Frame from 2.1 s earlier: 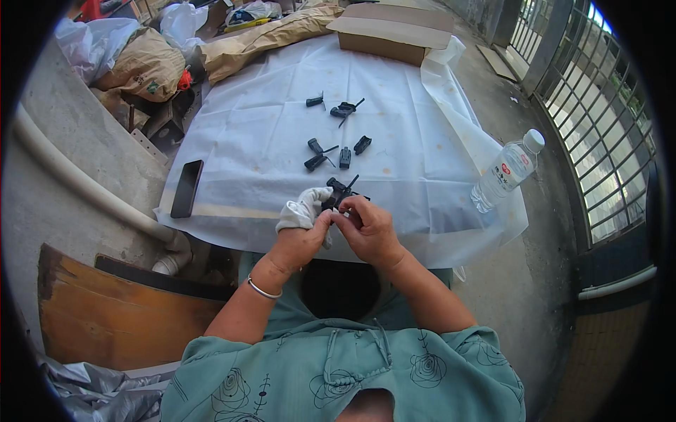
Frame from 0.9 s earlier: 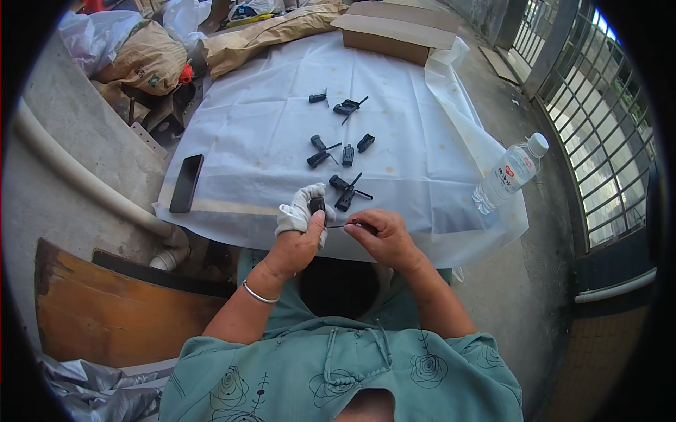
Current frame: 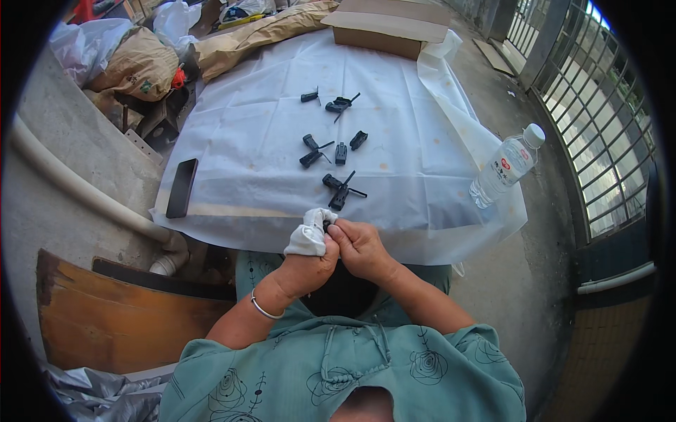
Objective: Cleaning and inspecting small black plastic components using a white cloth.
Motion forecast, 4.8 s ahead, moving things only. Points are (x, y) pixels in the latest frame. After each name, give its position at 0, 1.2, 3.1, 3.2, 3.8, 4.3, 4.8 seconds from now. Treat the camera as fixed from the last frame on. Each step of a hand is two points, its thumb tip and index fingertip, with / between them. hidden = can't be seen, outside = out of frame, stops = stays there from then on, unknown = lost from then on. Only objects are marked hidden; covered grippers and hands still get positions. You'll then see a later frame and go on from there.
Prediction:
small black plastic component: (332, 183) (342, 214) (330, 235) (325, 245) hidden hidden hidden
small black plastic component: (338, 199) (338, 199) (338, 199) (338, 199) (325, 206) (349, 222) (351, 221)
left hand: (330, 235)/(333, 221) (336, 229)/(340, 208) (335, 243)/(335, 225) (329, 244)/(329, 224) (328, 219)/(318, 201) (333, 239)/(334, 218) (337, 232)/(338, 212)
right hand: (330, 228)/(333, 237) (333, 226)/(345, 221) (336, 232)/(342, 240) (348, 213)/(356, 218) (339, 228)/(346, 232) (339, 226)/(352, 229) (340, 223)/(343, 235)

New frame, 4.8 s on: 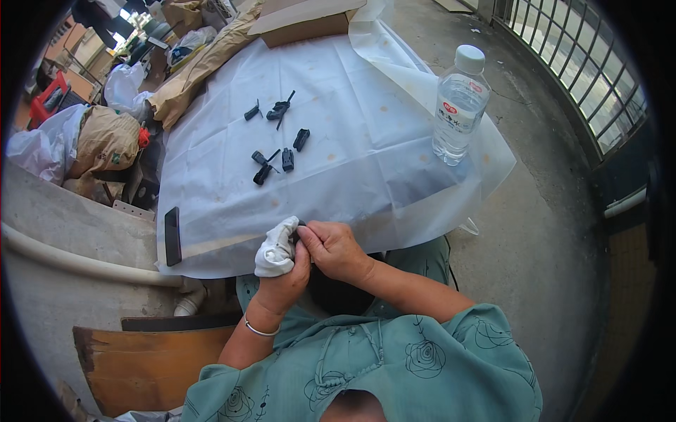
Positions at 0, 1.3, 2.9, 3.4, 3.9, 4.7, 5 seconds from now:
small black plastic component: (299, 229) (293, 256) hidden hidden hidden hidden hidden
small black plastic component: (262, 174) (262, 174) (283, 225) (297, 231) (296, 236) (278, 235) (291, 241)
small black plastic component: (259, 158) (259, 158) (274, 219) stops
left hand: (302, 240)/(296, 220) (298, 239)/(291, 213) (290, 233)/(279, 215) (295, 241)/(299, 225) (301, 244)/(295, 225) (283, 239)/(289, 215) (298, 250)/(305, 232)
right hand: (301, 231)/(310, 240) (320, 235)/(334, 244) (294, 251)/(310, 253) (296, 237)/(310, 234) (301, 236)/(311, 244) (315, 249)/(317, 242) (302, 241)/(311, 238)

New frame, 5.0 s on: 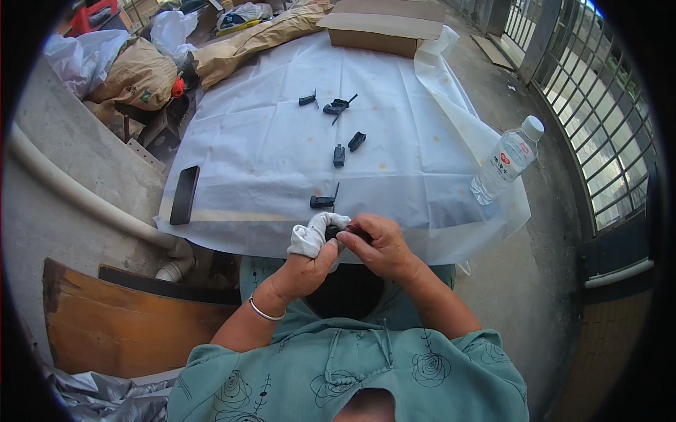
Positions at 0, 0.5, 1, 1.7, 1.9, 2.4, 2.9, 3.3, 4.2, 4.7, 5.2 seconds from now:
small black plastic component: (321, 202) (321, 202) (322, 205) (324, 217) (333, 217) (330, 225) (329, 223) (310, 217) (319, 233) hidden hidden
small black plastic component: (339, 156) (339, 156) (339, 156) (339, 156) (339, 156) (339, 156) (339, 156) (339, 156) (339, 156) (337, 155) (347, 215)
left hand: (335, 243)/(346, 227) (333, 253)/(335, 235) (306, 221)/(303, 209) (321, 222)/(326, 209) (328, 229)/(330, 211) (328, 232)/(329, 212) (324, 233)/(327, 215) (318, 225)/(316, 208) (324, 241)/(327, 224) (343, 166)/(326, 148) (341, 223)/(344, 204)
right hand: (343, 235)/(350, 235) (336, 243)/(345, 251) (327, 208)/(336, 201) (322, 234)/(334, 231) (330, 220)/(340, 224) (332, 225)/(331, 239) (329, 227)/(324, 239) (336, 238)/(336, 232) (325, 234)/(330, 243) (356, 235)/(366, 239) (353, 219)/(354, 217)

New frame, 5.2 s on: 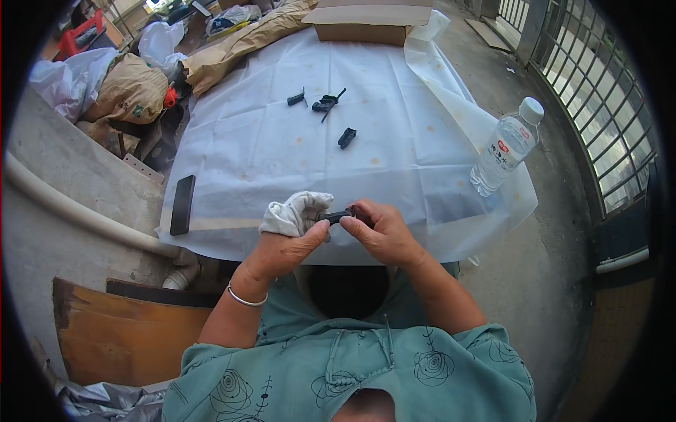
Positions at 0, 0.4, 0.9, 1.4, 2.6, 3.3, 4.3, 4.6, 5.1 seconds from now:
small black plastic component: (336, 217) (321, 241) (308, 241) (310, 249) hidden hidden hidden hidden hidden
small black plastic component: (321, 107) (321, 107) (321, 107) (321, 107) (321, 107) (321, 107) (341, 217) (327, 222) (318, 220)
small black plastic component: (330, 100) (330, 100) (330, 100) (330, 100) (337, 110) (323, 192) stops
small black plastic component: (296, 99) (296, 99) (296, 99) (296, 99) (305, 102) (304, 159) stops
left hand: (329, 227)/(332, 206) (321, 243)/(316, 207) (319, 250)/(322, 214) (319, 254)/(327, 220) (342, 119)/(333, 108) (310, 214)/(309, 196) (329, 236)/(333, 218) (323, 242)/(324, 222) (317, 233)/(311, 209)
right hand: (343, 221)/(345, 219) (336, 250)/(342, 238) (326, 266)/(335, 258) (325, 246)/(328, 257) (341, 233)/(338, 214) (368, 209)/(366, 196) (333, 229)/(341, 227) (326, 232)/(334, 237) (330, 233)/(334, 237)

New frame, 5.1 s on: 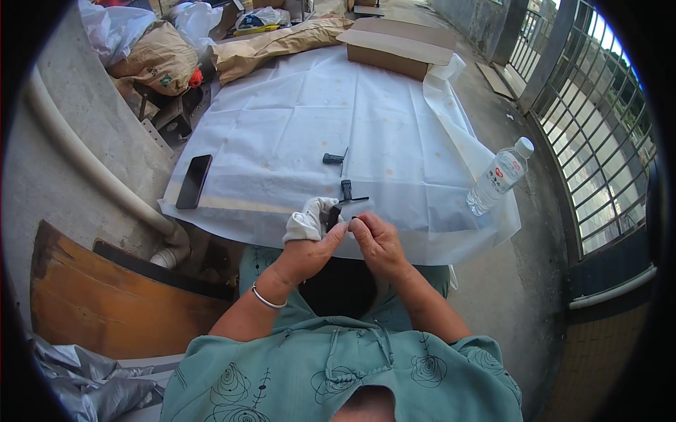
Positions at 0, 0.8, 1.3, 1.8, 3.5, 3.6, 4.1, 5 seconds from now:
small black plastic component: (346, 190) (346, 190) (346, 190) (346, 190) (326, 215) (325, 214) (331, 227) (332, 229)
left hand: (339, 223)/(338, 201) (335, 236)/(345, 214) (336, 241)/(346, 225) (331, 229)/(332, 214) (328, 223)/(331, 208) (327, 222)/(331, 207) (334, 236)/(341, 221) (333, 238)/(341, 224)
right hand: (349, 225)/(350, 231) (347, 240)/(351, 240) (344, 235)/(348, 243) (363, 202)/(369, 203) (351, 224)/(350, 231) (349, 229)/(350, 233) (344, 230)/(349, 235) (340, 234)/(343, 241)

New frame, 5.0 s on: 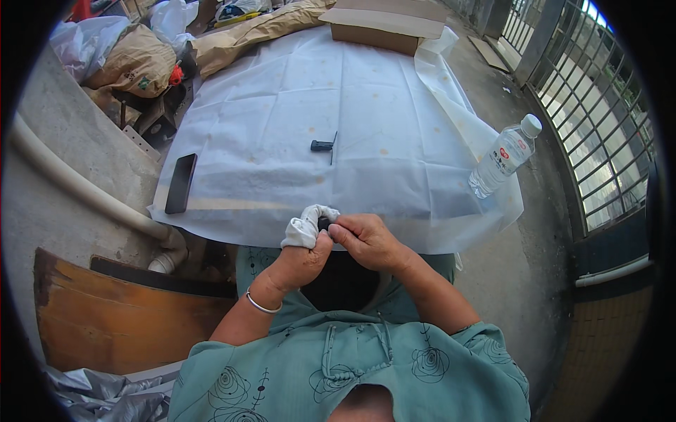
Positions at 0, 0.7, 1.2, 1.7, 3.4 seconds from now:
small black plastic component: (321, 146) (322, 147) (314, 187) (339, 216) (333, 229)
left hand: (326, 233)/(334, 217) (314, 218)/(312, 203) (311, 202)/(310, 185) (333, 231)/(335, 210) (334, 238)/(338, 219)
right hand: (333, 229)/(337, 235) (335, 149)/(339, 143) (317, 203)/(325, 204) (336, 215)/(345, 220) (337, 229)/(340, 237)

